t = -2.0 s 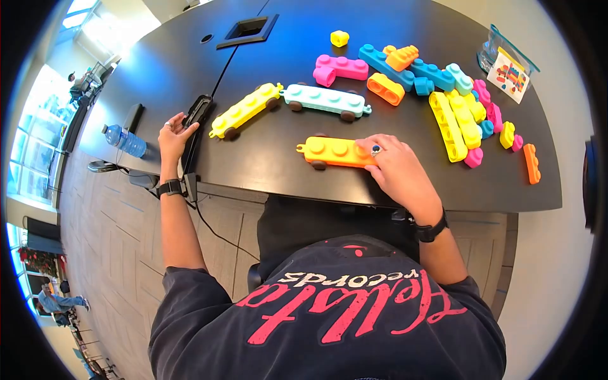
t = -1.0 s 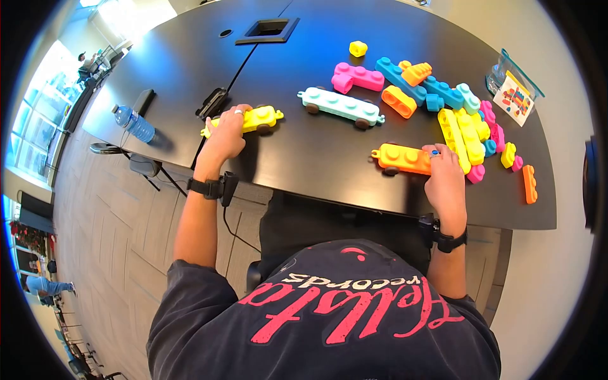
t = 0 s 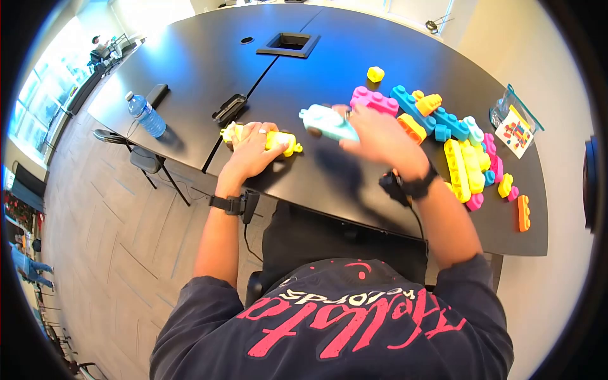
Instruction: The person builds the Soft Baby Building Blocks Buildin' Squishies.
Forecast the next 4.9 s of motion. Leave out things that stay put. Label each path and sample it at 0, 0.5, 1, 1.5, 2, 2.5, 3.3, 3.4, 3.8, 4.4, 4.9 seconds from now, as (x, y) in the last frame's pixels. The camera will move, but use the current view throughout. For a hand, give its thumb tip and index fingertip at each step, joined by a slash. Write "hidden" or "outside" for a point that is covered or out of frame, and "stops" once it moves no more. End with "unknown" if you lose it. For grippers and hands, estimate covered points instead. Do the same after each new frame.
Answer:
yellow wheeled base: (260, 140) (265, 143) (265, 142) (259, 141) (259, 141) (271, 144) (304, 162) (306, 163) (306, 163) (308, 165) (302, 168)
light blue wheeled base: (342, 127) (343, 172) (339, 175) (393, 194) stops
orange wheeled base: (413, 183) (413, 183) (413, 183) (418, 181) (423, 210) (436, 210) (459, 214) (459, 214) (466, 216) stops
pink single-stud block: (358, 104) (358, 104) (358, 104) (358, 104) (358, 104) (358, 104) (358, 104) (358, 104) (358, 104) (358, 101) (275, 134)
left hand: (283, 141)/(272, 126) (287, 150)/(279, 133) (302, 153)/(278, 136) (297, 152)/(274, 134) (296, 151)/(273, 134) (307, 158)/(287, 138) (341, 189)/(328, 152) (335, 191)/(326, 150) (278, 176)/(265, 131) (284, 170)/(269, 142) (282, 169)/(268, 143)
right hand: (347, 141)/(339, 107) (344, 185)/(334, 149) (340, 189)/(336, 151) (411, 192)/(415, 166) (415, 223)/(422, 195) (423, 216)/(424, 191) (457, 224)/(453, 196) (457, 227)/(454, 197) (416, 143)/(409, 116) (364, 102)/(357, 88) (272, 145)/(275, 117)

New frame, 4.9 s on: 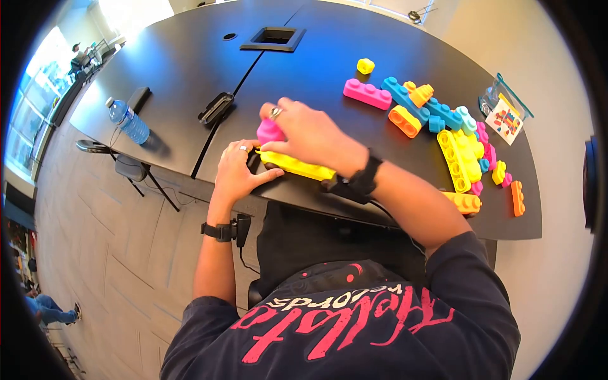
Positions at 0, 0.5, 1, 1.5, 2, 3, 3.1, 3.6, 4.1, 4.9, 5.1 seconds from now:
pink single-stud block: (270, 133) (268, 148) stops
pink three-stud block: (367, 93) (367, 93) (365, 94) (309, 155) (305, 153) (315, 159) (320, 161) stops
light blue two-stud block: (466, 119) (466, 119) (466, 119) (466, 119) (466, 119) (466, 119) (466, 119) (463, 117) (445, 92) (330, 151) (329, 150)
right hand: (267, 145)/(269, 114) (273, 160)/(270, 130) (370, 94)/(365, 84) (317, 167)/(304, 139) (320, 166)/(305, 144) (329, 168)/(311, 140) (335, 167)/(325, 137) (464, 121)/(463, 102) (447, 105)/(445, 75) (343, 173)/(325, 142) (340, 162)/(326, 140)

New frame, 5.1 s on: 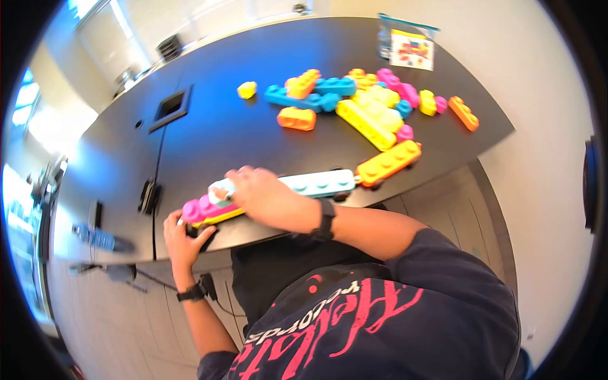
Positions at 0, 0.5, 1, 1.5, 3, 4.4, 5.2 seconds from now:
pink three-stud block: (219, 208) (219, 208) (233, 206) stops
light blue two-stud block: (225, 191) (234, 188) (232, 189) (234, 191) (241, 190) (243, 190) (243, 195)
orange single-stud block: (367, 82) (367, 82) (367, 82) (367, 82) (213, 177) (223, 190) (228, 181)
orange single-stud block: (356, 76) (356, 76) (356, 76) (356, 76) (356, 76) (343, 54) (237, 182)
left hand: (211, 227)/(192, 213) (208, 228)/(191, 205) (205, 211)/(198, 196) (202, 210)/(190, 189) (214, 214)/(199, 197) (212, 216)/(198, 195) (212, 211)/(197, 195)
right hand: (240, 195)/(218, 185) (247, 193)/(220, 183) (335, 196)/(322, 154) (363, 173)/(350, 150) (211, 178)/(205, 168) (343, 48)/(346, 42) (237, 189)/(225, 168)

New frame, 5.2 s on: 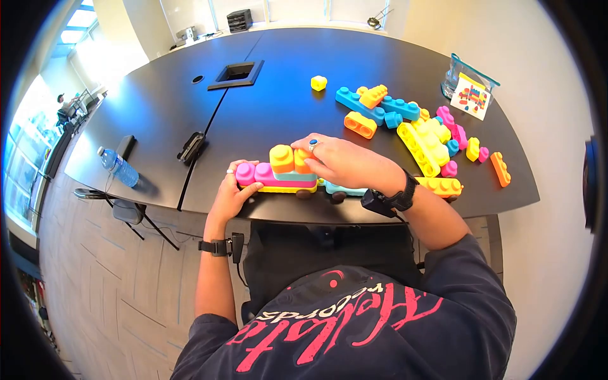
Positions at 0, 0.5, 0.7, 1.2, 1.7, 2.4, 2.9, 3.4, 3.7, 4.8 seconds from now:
yellow wheeled base: (277, 189) (277, 189) (273, 189) (264, 188) (257, 187) (246, 185) (251, 185) (253, 184) (255, 184) (292, 181)
light blue wheeled base: (353, 190) (353, 190) (353, 190) (353, 190) (353, 190) (353, 190) (353, 190) (353, 190) (353, 190) (326, 188)
orange wheeled base: (435, 187) (435, 187) (435, 187) (435, 187) (437, 186) (410, 185) stops
pink single-stud block: (245, 173) (245, 172) (244, 173) (241, 171) (225, 172) (219, 164) (223, 165) (223, 163) (224, 163) hidden
pink three-stud block: (284, 182) (274, 181) (267, 179) (258, 179) (259, 182) (249, 184) (255, 181) (259, 179) (260, 180) (297, 176)
light blue two-stud block: (295, 176) (280, 176) (277, 176) (270, 176) (264, 176) (254, 179) (261, 178) (267, 174) (267, 174) (295, 168)
orange single-stud block: (282, 159) (280, 158) (276, 158) (264, 155) (245, 159) (238, 159) (245, 158) (252, 155) (252, 154) hidden
orange single-stud block: (304, 160) (301, 159) (293, 159) (275, 160) (261, 161) (254, 165) (266, 165) (276, 160) (275, 158) (283, 158)
long orange four-stud block: (373, 96) (373, 96) (373, 96) (373, 96) (373, 96) (373, 96) (370, 98) (344, 152) (335, 170) (333, 175)
left hand: (260, 181)/(249, 162) (261, 181)/(251, 162) (259, 181)/(250, 161) (258, 182)/(240, 148) (234, 183)/(221, 155) (221, 183)/(214, 151) (219, 183)/(216, 158) (246, 181)/(207, 146) (244, 179)/(219, 155) (288, 171)/(280, 122)
right hand: (303, 166)/(295, 144) (281, 170)/(287, 147) (277, 170)/(290, 145) (275, 177)/(283, 136) (384, 183)/(394, 154) (398, 168)/(399, 139) (361, 83)/(380, 86) (374, 156)/(355, 134) (368, 174)/(344, 155) (360, 184)/(343, 158)

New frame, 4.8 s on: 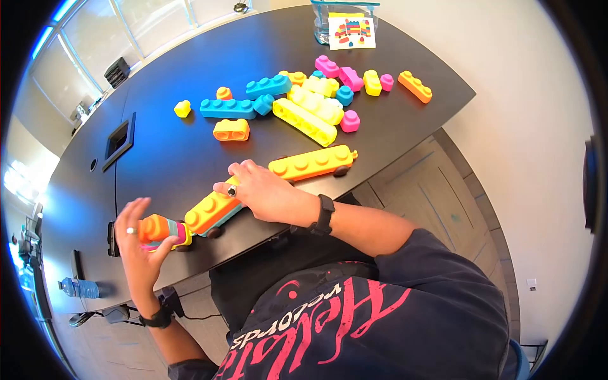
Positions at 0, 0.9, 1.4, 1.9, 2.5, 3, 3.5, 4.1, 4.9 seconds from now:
pink three-stud block: (178, 235) (176, 232) (175, 234) (169, 240) (170, 238) (172, 238) (168, 236) stops
teal single-stud block: (344, 95) (347, 92) (349, 90) (194, 202) (179, 216) stops
yellow three-stud block: (316, 104) (316, 104) (316, 104) (316, 104) (316, 104) (316, 104) (316, 104) (316, 104) (283, 86)
left hand: (168, 235)/(134, 198) (168, 221)/(151, 213) (171, 223)/(150, 216) (160, 221)/(147, 212) (159, 218)/(146, 213) (152, 220)/(143, 212) stops
right hand: (251, 197)/(217, 184) (317, 108)/(320, 97) (350, 89)/(350, 79) (200, 203)/(191, 188) (178, 225)/(177, 205) (196, 231)/(178, 196) (236, 117)/(245, 101) (262, 53)/(264, 48) (280, 87)/(280, 72)

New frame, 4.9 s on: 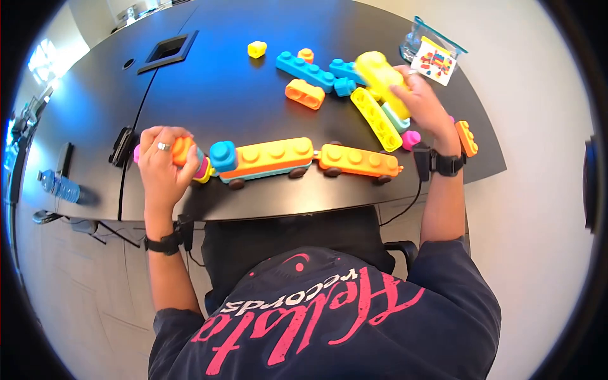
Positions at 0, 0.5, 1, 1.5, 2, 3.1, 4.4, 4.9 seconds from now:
yellow three-stud block: (385, 84) (267, 144) (268, 152) (269, 149) (276, 143) stops
pink two-stud block: (406, 82) (406, 82) (406, 82) (406, 82) (406, 82) (249, 112) (231, 141) (231, 141)
pink two-stud block: (421, 103) (421, 103) (421, 103) (421, 103) (421, 103) (421, 103) (421, 103) (427, 84)
left hand: (189, 144)/(185, 136) (188, 143)/(185, 135) (198, 146)/(186, 134) (200, 161)/(188, 130) (204, 164)/(189, 133) (200, 156)/(184, 133) (194, 155)/(181, 131) (194, 156)/(179, 131)
right hand: (385, 83)/(385, 70) (283, 153)/(267, 123) (290, 153)/(260, 134) (291, 152)/(261, 132) (339, 95)/(342, 76) (271, 126)/(238, 93) (425, 112)/(435, 109) (421, 90)/(430, 84)

